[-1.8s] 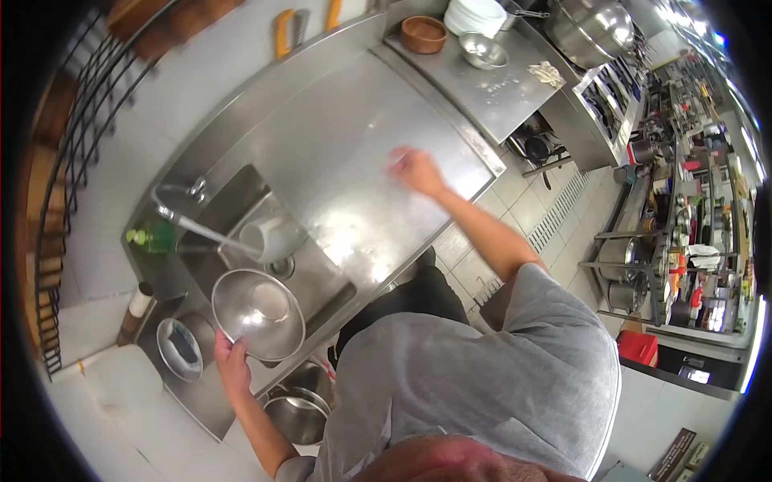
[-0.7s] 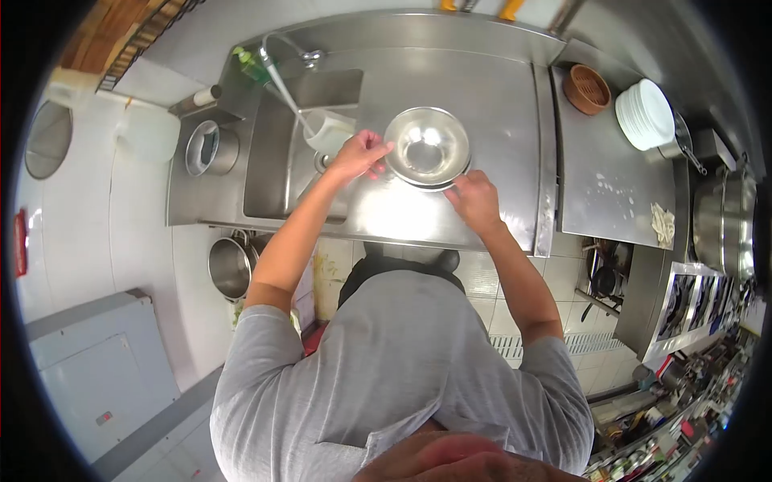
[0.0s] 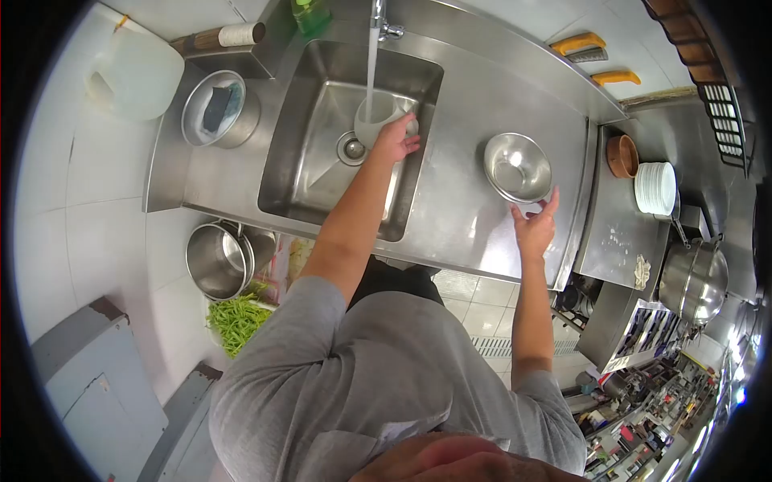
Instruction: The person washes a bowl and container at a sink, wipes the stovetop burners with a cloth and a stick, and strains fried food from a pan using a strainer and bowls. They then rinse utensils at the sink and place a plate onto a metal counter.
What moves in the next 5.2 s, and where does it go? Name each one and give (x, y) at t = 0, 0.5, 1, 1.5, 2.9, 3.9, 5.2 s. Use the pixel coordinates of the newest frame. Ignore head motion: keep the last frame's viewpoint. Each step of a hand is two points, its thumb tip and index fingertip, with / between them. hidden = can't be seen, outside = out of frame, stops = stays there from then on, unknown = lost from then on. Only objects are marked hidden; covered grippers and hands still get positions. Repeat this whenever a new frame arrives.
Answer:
steel mixing bowl: (517, 167) (417, 117) (373, 99) (380, 95) (387, 102) (400, 108) (379, 106)
white plastic jug: (381, 118) (312, 155) (311, 176) (311, 176) (311, 176) (311, 176) (315, 169)
left hand: (411, 113)/(413, 118) (318, 169)/(317, 173) (277, 169)/(278, 166) (349, 60)/(367, 73) (360, 98)/(362, 97) (377, 79)/(376, 86) (317, 183)/(311, 190)
right hand: (515, 208)/(556, 189) (423, 162)/(435, 148) (368, 140)/(382, 127) (377, 137)/(390, 126) (388, 145)/(400, 132) (392, 146)/(399, 140) (380, 145)/(385, 144)

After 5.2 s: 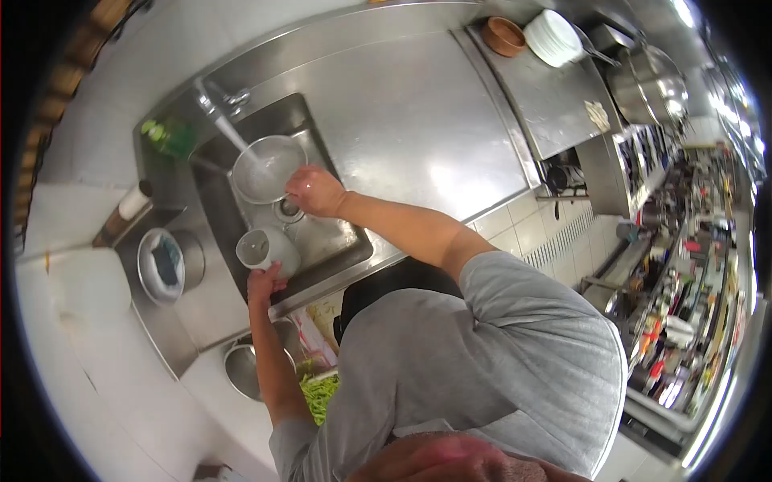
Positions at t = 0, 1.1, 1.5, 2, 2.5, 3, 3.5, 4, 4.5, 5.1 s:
steel mixing bowl: (270, 170) (523, 134) (492, 155) (587, 143) (593, 143) (650, 195) (675, 283) (669, 319) (664, 354) (665, 344)
white plastic jug: (267, 252) (319, 185) stops
white cloth: (597, 116) (597, 116) (597, 116) (579, 101) (580, 167) (589, 281) (591, 351) (587, 368) (559, 371) (580, 379)
left hand: (278, 260)/(279, 268) (331, 200)/(323, 202) (466, 167)/(459, 149) (568, 154)/(577, 121) (575, 139)/(585, 116) (642, 183)/(655, 174) (676, 271)/(680, 273) (671, 306)/(673, 312) (665, 349)/(662, 349) (662, 346)/(659, 344)
right hand: (295, 198)/(298, 194) (515, 168)/(518, 165) (563, 165)/(570, 138) (574, 101)/(579, 95) (584, 171)/(584, 169) (594, 282)/(593, 284) (598, 349)/(594, 353) (594, 363)/(590, 369) (566, 368)/(562, 369) (586, 379)/(581, 379)

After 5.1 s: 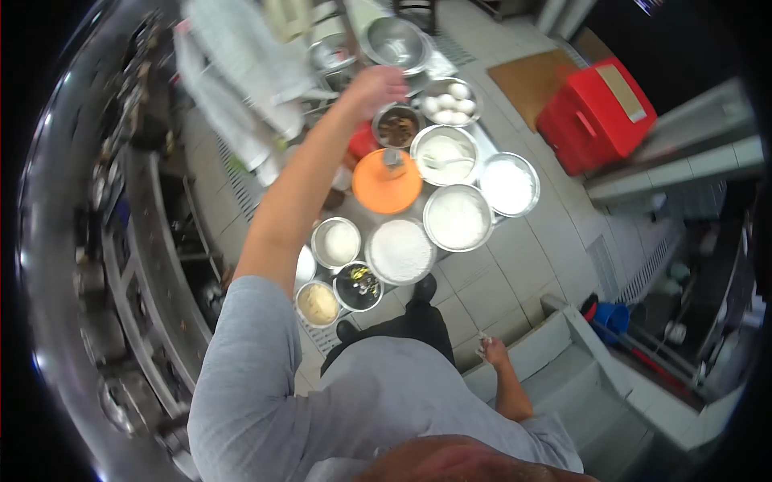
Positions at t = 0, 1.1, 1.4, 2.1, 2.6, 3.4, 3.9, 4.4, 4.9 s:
white cloth: (482, 346) (180, 376) (156, 377) (165, 383) (153, 339) (177, 408) (148, 377) (177, 414) (138, 359)
left hand: (401, 71)/(402, 74) (169, 394)/(173, 394) (150, 397)/(152, 399) (167, 428)/(169, 427) (189, 439)/(192, 437) (197, 448)/(200, 445) (199, 454)/(202, 451) (199, 456)/(202, 454) (212, 458)/(214, 455)
right hand: (485, 340)/(485, 341) (176, 366)/(177, 361) (158, 358)/(160, 355) (152, 377)/(154, 377) (162, 341)/(155, 344) (183, 406)/(184, 411) (144, 370)/(141, 369) (180, 421)/(178, 419) (134, 357)/(132, 353)

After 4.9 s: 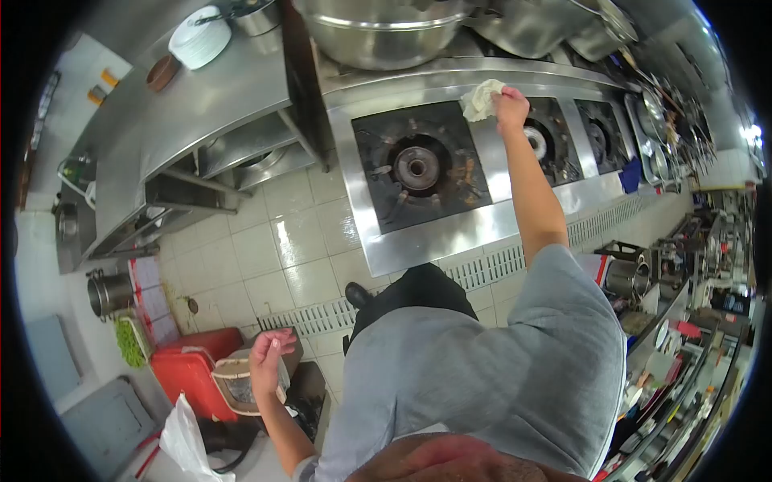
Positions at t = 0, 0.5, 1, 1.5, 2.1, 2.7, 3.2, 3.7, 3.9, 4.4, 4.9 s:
white cloth: (482, 100) (491, 63) (567, 71) (585, 96) (558, 29) (562, 41) (583, 119) (543, 90) (553, 89) (594, 71) (622, 88)
left hand: (276, 340)/(284, 337) (398, 276)/(396, 278) (496, 221)/(486, 229) (535, 193)/(527, 199) (591, 171)/(581, 181) (599, 180)/(590, 187) (604, 182)/(593, 186) (600, 188)/(586, 194) (601, 179)/(587, 186) (615, 153)/(602, 159) (620, 152)/(609, 158)
right hand: (491, 92)/(498, 89) (494, 80)/(490, 68) (562, 81)/(558, 71) (591, 86)/(588, 82) (553, 39)/(547, 33) (562, 56)/(554, 45) (589, 144)/(586, 129) (542, 104)/(535, 96) (564, 97)/(557, 91) (597, 86)/(596, 75) (619, 95)/(617, 89)

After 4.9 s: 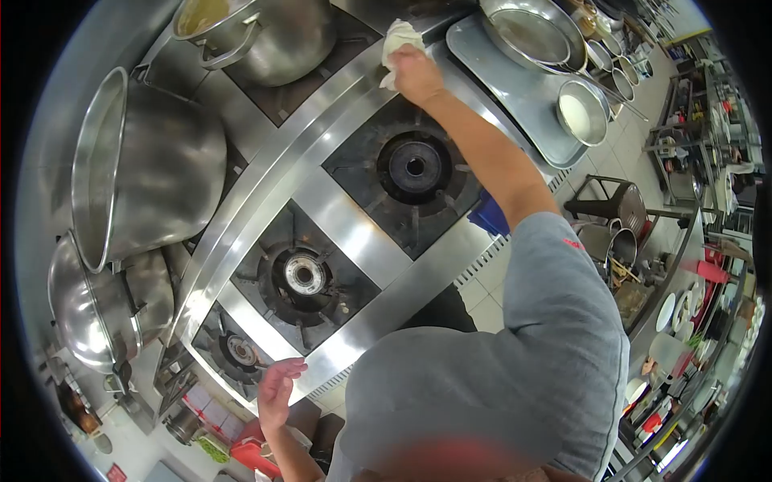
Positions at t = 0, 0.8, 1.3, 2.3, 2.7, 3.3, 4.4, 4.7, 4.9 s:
white cloth: (402, 51) (549, 144) (519, 181) (353, 393) (490, 390) (525, 430) (548, 333) (547, 338) (514, 310)
blue cloth: (489, 216) (513, 186) (349, 359) (369, 442) (548, 446) (560, 458) hidden hidden hidden
left hand: (288, 377)/(297, 369) (508, 225)/(514, 205) (331, 372)/(333, 355) (357, 456)/(359, 443) (549, 442)/(552, 434) (545, 431)/(560, 416) (549, 348)/(548, 331) (550, 349)/(548, 332) (515, 329)/(507, 308)
right hand: (401, 70)/(393, 62) (565, 140)/(564, 126) (526, 198)/(524, 179) (370, 394)/(366, 390) (482, 402)/(481, 395) (542, 419)/(538, 414) (610, 257)/(610, 257) (628, 261)/(627, 261) (657, 277)/(658, 276)

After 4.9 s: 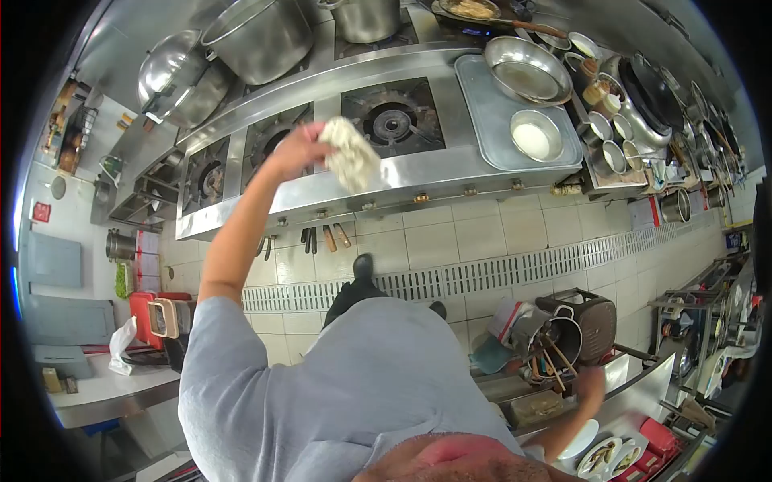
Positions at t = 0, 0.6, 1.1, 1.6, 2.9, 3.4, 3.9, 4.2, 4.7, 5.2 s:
white cloth: (350, 154) (294, 58) (286, 33) (273, 41) (261, 60) (256, 52) (279, 81) (276, 79) (332, 95) (407, 15)
long wooden stick: (562, 360) (369, 113) (314, 49) (317, 65) (307, 75) (309, 88) (314, 108) (326, 108) (367, 118) (449, 60)
left hand: (336, 149)/(342, 136) (273, 136)/(278, 128) (220, 207)/(224, 202) (222, 201)/(226, 198) (214, 213)/(218, 206) (220, 213)/(225, 207) (229, 191)/(235, 181) (244, 155)/(245, 149) (329, 110)/(325, 101) (408, 29)/(398, 24)
right hand: (582, 377)/(585, 377) (384, 172)/(383, 152) (336, 65)/(336, 60) (338, 83)/(335, 74) (326, 97)/(322, 84) (324, 116)/(324, 104) (333, 136)/(333, 126) (345, 139)/(341, 125) (379, 151)/(379, 137) (474, 95)/(470, 80)

